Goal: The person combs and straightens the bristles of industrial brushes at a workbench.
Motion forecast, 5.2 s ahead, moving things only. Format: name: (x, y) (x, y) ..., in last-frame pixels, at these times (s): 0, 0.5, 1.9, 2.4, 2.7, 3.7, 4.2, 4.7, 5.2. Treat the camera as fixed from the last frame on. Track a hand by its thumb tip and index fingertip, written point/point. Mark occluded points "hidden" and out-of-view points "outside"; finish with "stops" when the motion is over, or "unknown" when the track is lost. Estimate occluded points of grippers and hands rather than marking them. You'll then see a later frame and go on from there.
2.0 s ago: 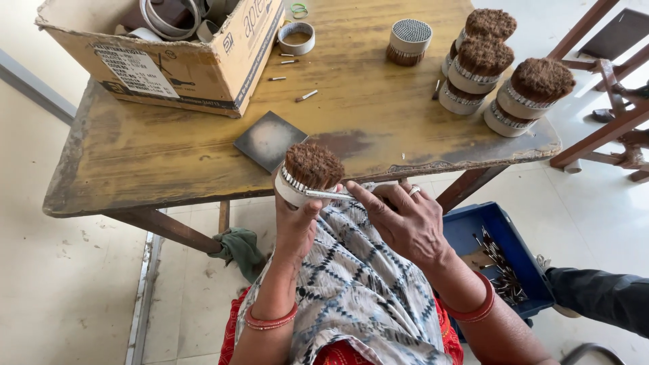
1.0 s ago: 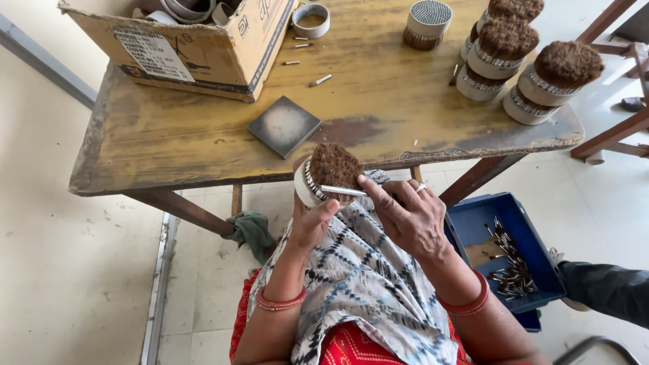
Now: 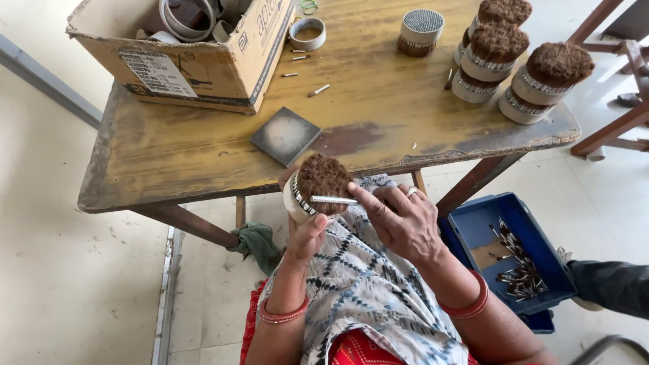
round brown-bristle brush bundle with white band: (316, 189) (316, 191) (320, 198) (314, 207) (318, 206) (297, 213) (296, 210) (296, 216) (297, 210)
metal comb with handle: (337, 201) (330, 178) (362, 145) (324, 192) (357, 140) (309, 200) (346, 160) (313, 217) (344, 169)
left hand: (323, 217)/(301, 164) (321, 220)/(295, 170) (316, 225)/(331, 189) (320, 238)/(296, 188) (319, 237)/(310, 184) (301, 244)/(296, 199) (297, 241)/(304, 193) (298, 242)/(280, 191) (300, 235)/(294, 193)
right hand: (368, 207)/(353, 183) (357, 192)/(344, 165) (387, 165)/(379, 138) (351, 204)/(334, 178) (378, 163)/(373, 135) (340, 203)/(318, 180) (369, 174)/(360, 151) (343, 212)/(321, 195) (364, 187)/(358, 157)

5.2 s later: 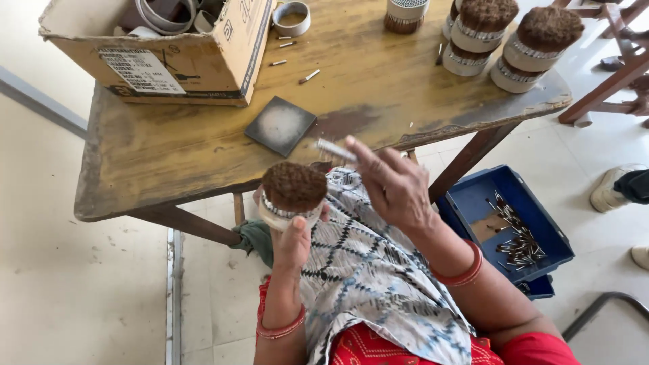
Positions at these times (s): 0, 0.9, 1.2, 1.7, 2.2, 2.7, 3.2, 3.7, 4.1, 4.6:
round brown-bristle brush bundle with white band: (292, 196) (307, 221) (285, 198) (287, 201) (286, 201) (290, 203) (283, 197) (289, 214) (284, 213) (277, 212)
metal comb with handle: (339, 151) (328, 122) (331, 183) (318, 208) (330, 188) (311, 204) (336, 204) (319, 210) (313, 202) (303, 191)
left hand: (297, 221)/(288, 179) (306, 249)/(293, 188) (292, 227)/(266, 175) (294, 234)/(295, 194) (296, 227)/(284, 182) (295, 236)/(302, 187) (293, 234)/(283, 183) (304, 251)/(268, 188) (296, 248)/(270, 188) (280, 253)/(293, 207)
right hand: (360, 168)/(353, 138) (351, 163)/(344, 137) (356, 185)/(343, 159) (349, 199)/(321, 185) (356, 190)/(343, 166) (346, 196)/(315, 179) (364, 198)/(351, 174) (356, 200)/(323, 187) (349, 199)/(317, 180) (333, 186)/(309, 168)

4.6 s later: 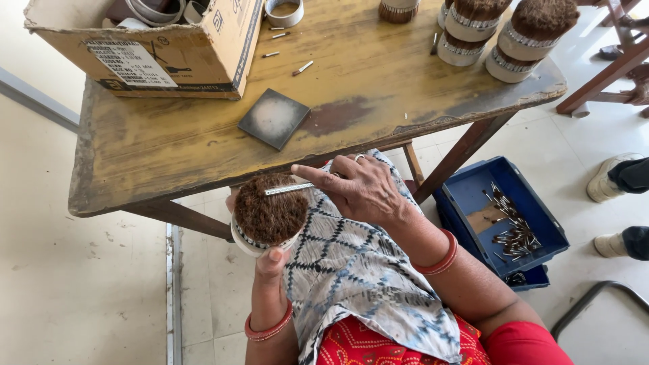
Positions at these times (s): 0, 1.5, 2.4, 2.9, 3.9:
round brown-bristle brush bundle with white band: (269, 213) (253, 206) (255, 217) (255, 195) (245, 109)
metal comb with handle: (291, 189) (288, 210) (276, 196) (334, 137) (339, 186)
left hand: (273, 253)/(285, 207) (252, 232)/(264, 201) (261, 250)/(256, 195) (268, 213)/(228, 180) (269, 119)/(218, 98)
right hand: (321, 182)/(295, 166) (320, 204)/(297, 185) (307, 196)/(280, 177) (349, 164)/(346, 141) (348, 203)/(332, 199)

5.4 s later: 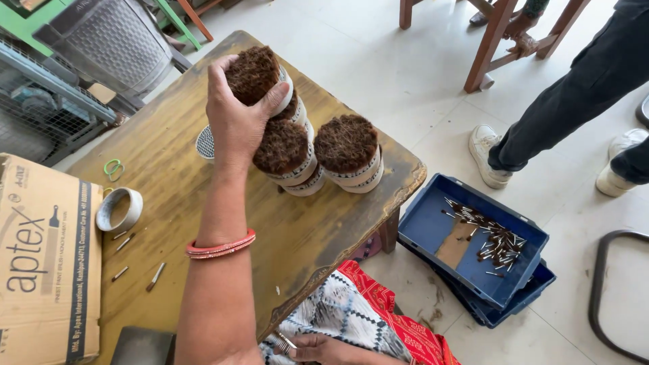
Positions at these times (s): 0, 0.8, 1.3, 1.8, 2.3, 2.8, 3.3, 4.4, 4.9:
metal comb with handle: (285, 343) (282, 330) (281, 344) outside (265, 347) (289, 313) (294, 314) outside (160, 358)
round brown-bristle brush bundle with white band: (207, 144) (154, 277) outside outside outside outside outside outside outside
left hand: (290, 85)/(237, 58) (183, 255)/(156, 238) outside outside outside outside (174, 343)/(105, 340) outside outside
right hand: (291, 352)/(277, 349) (292, 343)/(278, 343) (293, 359)/(282, 357) outside (282, 361)/outside (302, 326)/(294, 335) (307, 331)/(298, 340) outside outside

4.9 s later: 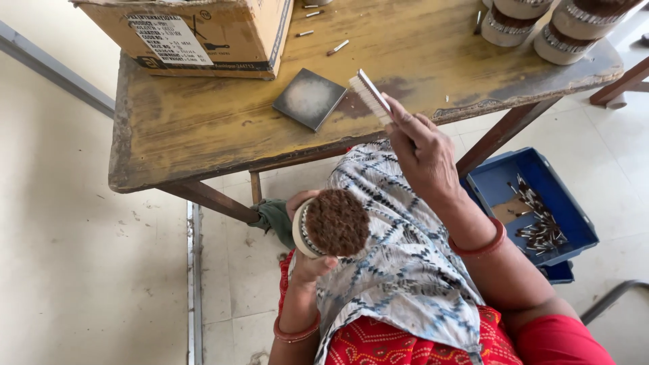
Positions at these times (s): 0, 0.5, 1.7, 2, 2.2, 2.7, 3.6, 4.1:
metal comb with handle: (371, 95) (317, 197) (394, 171) (396, 173) (391, 169) (386, 173) (397, 172) (398, 181)
round brown-bristle brush bundle with white band: (331, 224) (304, 207) (345, 196) (296, 202) (292, 210) (307, 190) (357, 181) (366, 176)
left hand: (334, 257)/(309, 194) (304, 231)/(291, 183) (321, 188)/(358, 192) (291, 199)/(288, 197) (289, 202)/(283, 201) (288, 181)/(320, 179) (338, 179)/(372, 181) (346, 173)/(379, 176)
right hand: (384, 139)/(380, 112) (353, 201)/(326, 182) (399, 187)/(387, 178) (400, 189)/(388, 181) (396, 185)/(383, 178) (390, 188)/(377, 182) (404, 186)/(390, 180) (403, 179)/(386, 173)

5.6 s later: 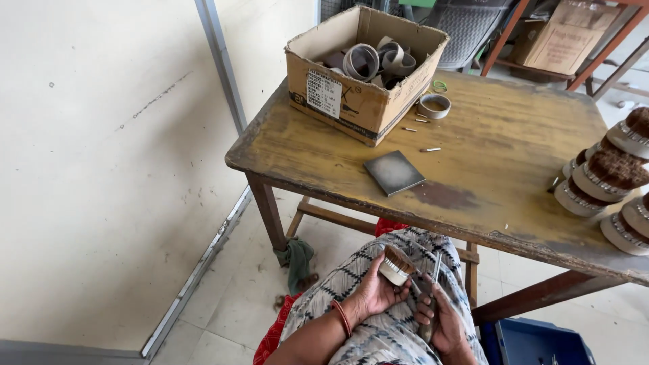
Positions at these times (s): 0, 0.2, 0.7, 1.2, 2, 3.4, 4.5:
metal comb with handle: (435, 269) (442, 269) (446, 267) (446, 262) (444, 258) (400, 251) (384, 223)
round brown-bristle brush bundle with white band: (396, 266) (394, 262) (385, 264) (405, 271) (394, 262) (340, 243) (347, 246)
left hand: (381, 250)/(407, 264) (376, 247)/(405, 262) (367, 251)/(402, 263) (379, 254)/(421, 268) (371, 247)/(410, 264) (347, 258)/(347, 229) (350, 265)/(337, 225)
right hand: (437, 287)/(424, 276) (442, 287)/(428, 275) (449, 284)/(435, 274) (447, 280)/(434, 269) (446, 275)/(433, 264) (410, 275)/(409, 266) (398, 250)/(399, 227)

